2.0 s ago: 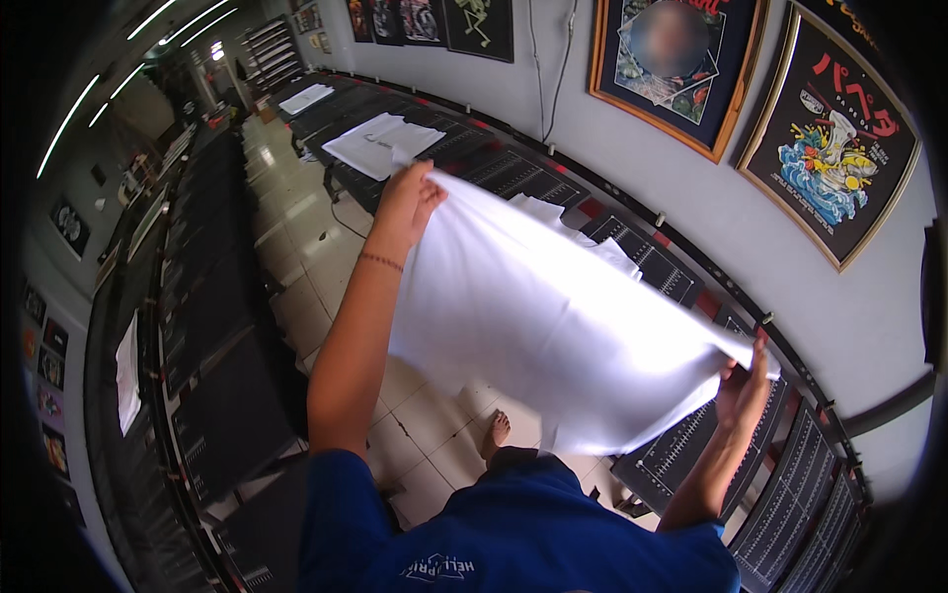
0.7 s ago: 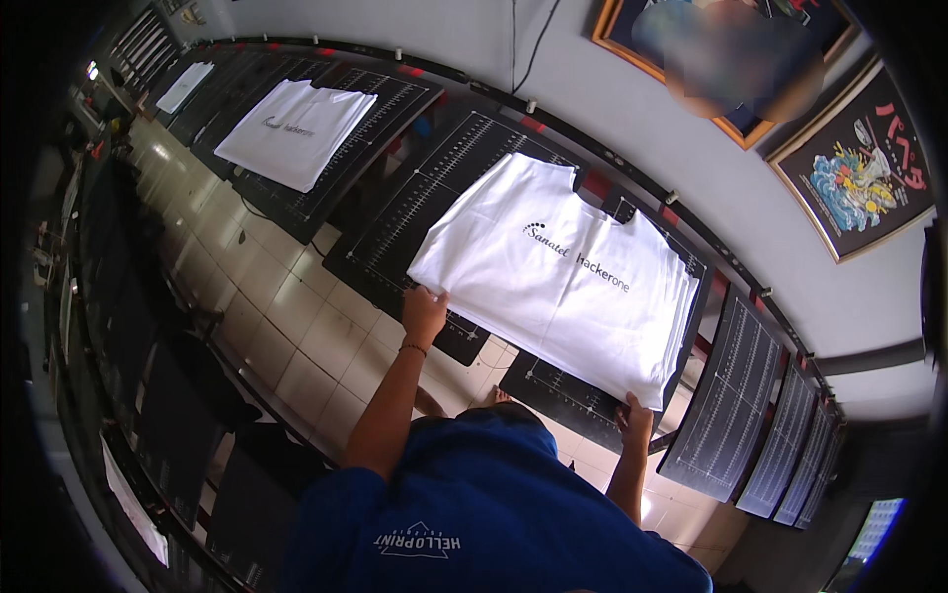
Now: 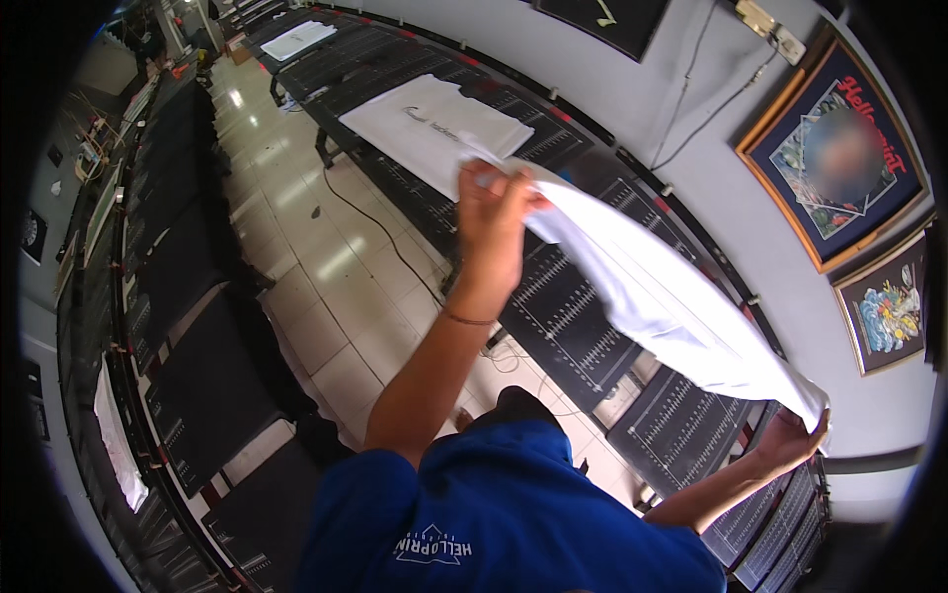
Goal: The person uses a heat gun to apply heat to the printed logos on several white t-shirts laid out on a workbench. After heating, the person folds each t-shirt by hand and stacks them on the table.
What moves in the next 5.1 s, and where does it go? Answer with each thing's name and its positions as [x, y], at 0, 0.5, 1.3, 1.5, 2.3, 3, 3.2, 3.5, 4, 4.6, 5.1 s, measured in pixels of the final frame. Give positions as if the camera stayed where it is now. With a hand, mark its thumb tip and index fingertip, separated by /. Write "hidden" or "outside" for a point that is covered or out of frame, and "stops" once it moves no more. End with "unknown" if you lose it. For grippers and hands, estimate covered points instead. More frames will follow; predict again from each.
bunch of white printed t-shirts: [659, 304] [415, 135] [418, 121] [423, 124] [401, 77] [219, 35] [235, 30] [265, 8] [284, 39] [297, 48] [294, 40]
left hand: [522, 174]/[495, 165] [339, 40]/[334, 41] [349, 124]/[345, 124] [348, 131]/[344, 131] [348, 69]/[348, 71] [189, 43]/[193, 40] [211, 25]/[212, 23] outside [262, 48]/[261, 48] [264, 55]/[261, 58] [267, 39]/[272, 41]
right hand: [823, 412]/[817, 391] [629, 175]/[625, 174] [468, 197]/[478, 201] [467, 210]/[474, 217] [494, 119]/[507, 123] [289, 3]/[298, 5] [297, 14]/[307, 16] outside [283, 57]/[289, 57] [290, 77]/[295, 81] [286, 66]/[289, 70]

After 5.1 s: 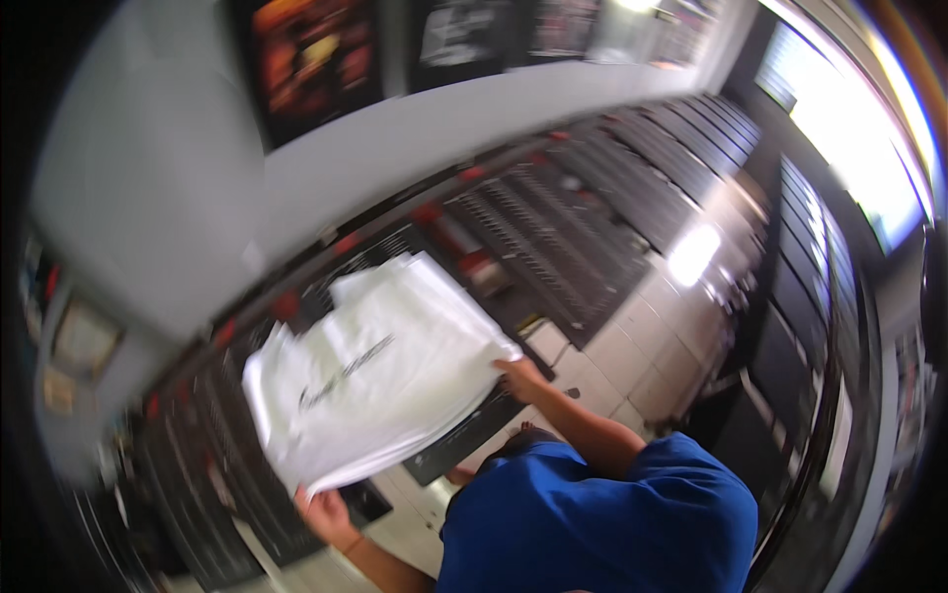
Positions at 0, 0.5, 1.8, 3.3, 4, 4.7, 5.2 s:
bunch of white printed t-shirts: [370, 378] [677, 342] [829, 330] [827, 441] stops
left hand: [296, 488]/[301, 474] [515, 141]/[473, 120] [866, 270]/[865, 277] [838, 381]/[834, 383] [796, 350]/[792, 353] [763, 348]/[774, 348] [721, 426]/[734, 439]
right hand: [493, 363]/[495, 360] [682, 323]/[665, 302] [866, 404]/[865, 412] [820, 468]/[818, 472] [767, 397]/[764, 405] [694, 363]/[683, 374] [647, 369]/[633, 374]

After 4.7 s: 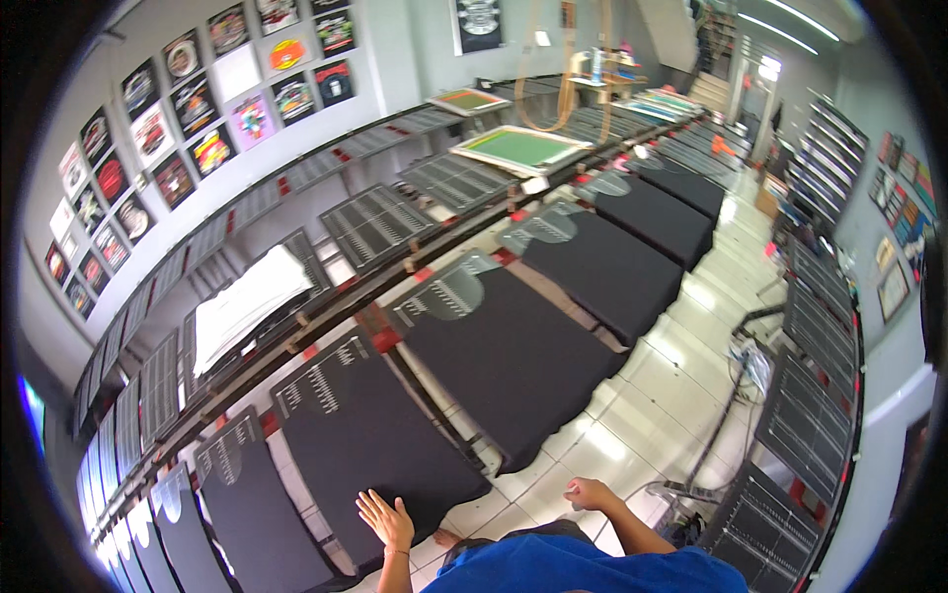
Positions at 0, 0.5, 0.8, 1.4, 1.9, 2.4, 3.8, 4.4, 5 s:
left hand: [397, 500]/[367, 491] [548, 408]/[527, 386] [625, 346]/[610, 323] [682, 282]/[672, 264] [685, 263]/[674, 247] [687, 243]/[675, 229] [733, 195]/[729, 190] [731, 188]/[722, 190] [745, 197]/[739, 198]
right hand: [561, 496]/[568, 487] [630, 484]/[634, 482] [656, 476]/[659, 478] [695, 416]/[692, 420] [737, 325]/[733, 330] [749, 274]/[748, 279] [784, 245]/[788, 257] [803, 231]/[804, 237] [805, 233]/[806, 240]

